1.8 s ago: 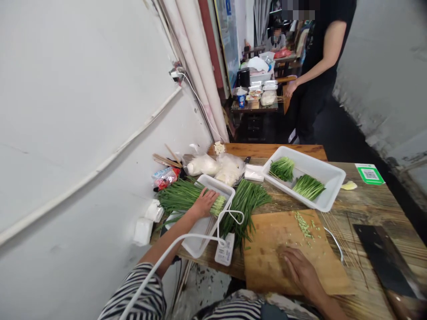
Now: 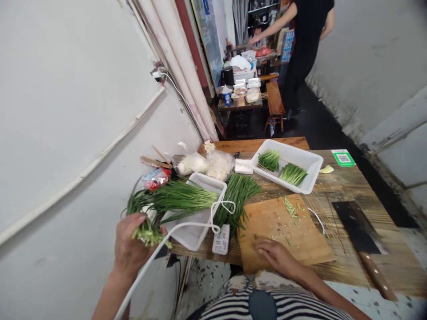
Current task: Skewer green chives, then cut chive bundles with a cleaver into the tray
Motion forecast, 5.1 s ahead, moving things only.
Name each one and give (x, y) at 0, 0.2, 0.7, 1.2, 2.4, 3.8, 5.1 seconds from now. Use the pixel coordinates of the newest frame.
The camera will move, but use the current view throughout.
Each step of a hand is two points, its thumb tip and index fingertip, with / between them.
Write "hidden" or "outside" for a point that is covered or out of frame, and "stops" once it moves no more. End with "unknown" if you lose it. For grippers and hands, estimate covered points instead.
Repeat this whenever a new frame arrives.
skewered bunch of green chives: (144, 222) (173, 247) (251, 228) (257, 226) (247, 228) (256, 227) (272, 220)
cleaver with wooden handle: (360, 233) (360, 233) (360, 233) (360, 233) (294, 227) (274, 233) (259, 223)
left hand: (165, 227)/(147, 218) (200, 240)/(197, 232) (278, 234)/(261, 210) (283, 242)/(279, 216) (284, 229)/(282, 214) (262, 241)/(254, 213) (259, 233)/(255, 218)
right hand: (259, 249)/(254, 252) (249, 261)/(239, 248) (288, 249)/(280, 256) (297, 242)/(289, 249) (308, 260)/(304, 257) (291, 261)/(289, 262) (271, 246)/(268, 245)

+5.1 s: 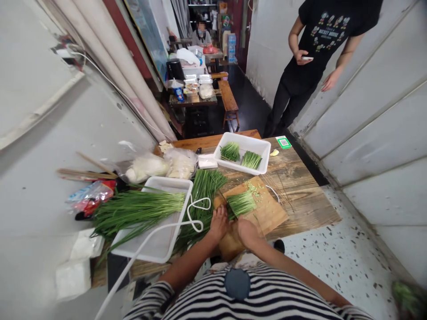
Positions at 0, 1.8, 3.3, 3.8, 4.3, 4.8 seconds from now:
skewered bunch of green chives: (241, 204) (244, 202) (252, 160) stops
cleaver with wooden handle: (230, 210) (295, 189) stops
left hand: (232, 219)/(226, 207) (217, 194)/(217, 192) (209, 179)/(206, 177) (207, 174)/(207, 175) (206, 173)/(203, 172) (214, 175)/(198, 165)
right hand: (243, 225)/(240, 225) (256, 205)/(257, 206) (237, 158)/(241, 160) unknown

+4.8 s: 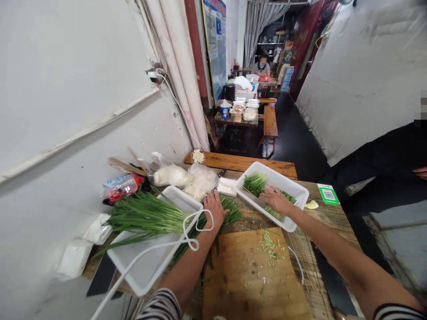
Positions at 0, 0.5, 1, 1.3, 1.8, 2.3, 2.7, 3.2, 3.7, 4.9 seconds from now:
skewered bunch of green chives: (151, 216) (151, 216) (151, 216) (147, 214) (148, 211) (143, 212) (94, 211) (130, 253) (181, 315) (219, 288)
wooden cutting board: (254, 276) (254, 276) (254, 276) (254, 276) (254, 276) (254, 276) (254, 276) (254, 276) (252, 278) (266, 289)
left hand: (227, 207)/(215, 190) (228, 260)/(239, 249) (165, 237)/(184, 212) (173, 230)/(186, 209) (172, 230)/(185, 211) (167, 217)/(169, 198) (102, 213)/(82, 201) unknown
right hand: (267, 199)/(259, 199) (268, 203)/(264, 198) (270, 304)/(264, 294) (277, 305)/(273, 295) (271, 310)/(267, 303) (267, 307)/(261, 303) (260, 303)/(258, 312) (244, 302)/(244, 310) outside (193, 260)/(188, 243)

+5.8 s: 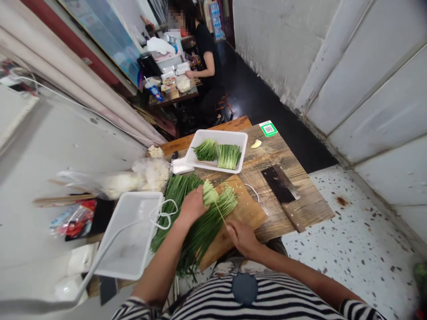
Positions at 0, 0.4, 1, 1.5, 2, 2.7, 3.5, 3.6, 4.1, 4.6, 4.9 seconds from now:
bunch of long green chives: (190, 206) (188, 198) (183, 206) stops
cleaver with wooden handle: (282, 188) (282, 188) (282, 188) (282, 188) (281, 187) (243, 211) (243, 210) (242, 210) (242, 209) (234, 216) (228, 221)
left hand: (211, 204)/(205, 188) (210, 191)/(200, 179) (228, 216)/(225, 190) (216, 197)/(209, 179) (220, 190)/(212, 180) (236, 211)/(230, 199) (237, 211)/(231, 199) (237, 211)/(231, 199) (237, 212)/(232, 199) (233, 223)/(220, 201) (221, 238)/(212, 209)
right hand: (229, 227)/(227, 225) (244, 226)/(241, 228) (242, 218)/(239, 228) (244, 226)/(245, 230) (283, 209)/(289, 198) (257, 232)/(257, 233) (256, 229)/(257, 231) stops

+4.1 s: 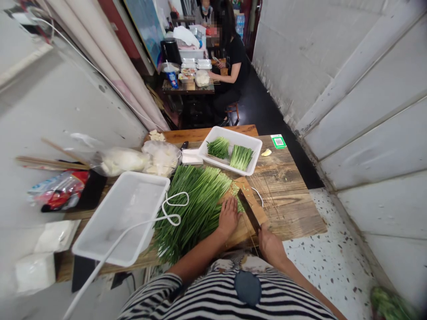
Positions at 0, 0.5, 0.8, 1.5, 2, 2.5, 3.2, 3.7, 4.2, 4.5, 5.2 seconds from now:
skewered bunch of green chives: (213, 220) (213, 223) (217, 223) (218, 215) (221, 214) (227, 211) (227, 210) (227, 209) (231, 206) stops
cleaver with wooden handle: (250, 211) (242, 217) (236, 221) (232, 229) (223, 229) (220, 230) (221, 229) (218, 224) (238, 236) (282, 198) (277, 195)
left hand: (242, 213)/(237, 200) (237, 223)/(228, 199) (224, 236)/(220, 206) (220, 228)/(218, 206) (215, 230)/(212, 209) (212, 226)/(212, 210) (213, 226)/(212, 211) (215, 226)/(213, 211) (210, 222)/(212, 210) (212, 223)/(212, 212) (211, 220)/(211, 214)

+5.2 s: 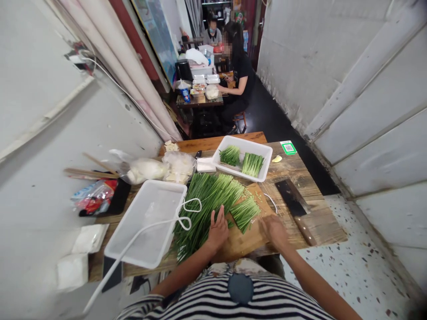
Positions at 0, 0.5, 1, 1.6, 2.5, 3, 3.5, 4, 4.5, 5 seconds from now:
skewered bunch of green chives: (245, 212) (245, 213) (258, 183) (265, 156) (263, 147) (227, 151) (228, 150) (230, 154) stops
right hand: (265, 220)/(265, 224) (266, 216)/(265, 219) (281, 185)/(280, 187) (277, 161)/(280, 166) (268, 161)/(272, 161) (247, 149)/(246, 151) (244, 146)/(242, 149) (238, 150)/(240, 148) (243, 164)/(243, 166) (231, 166)/(233, 167)

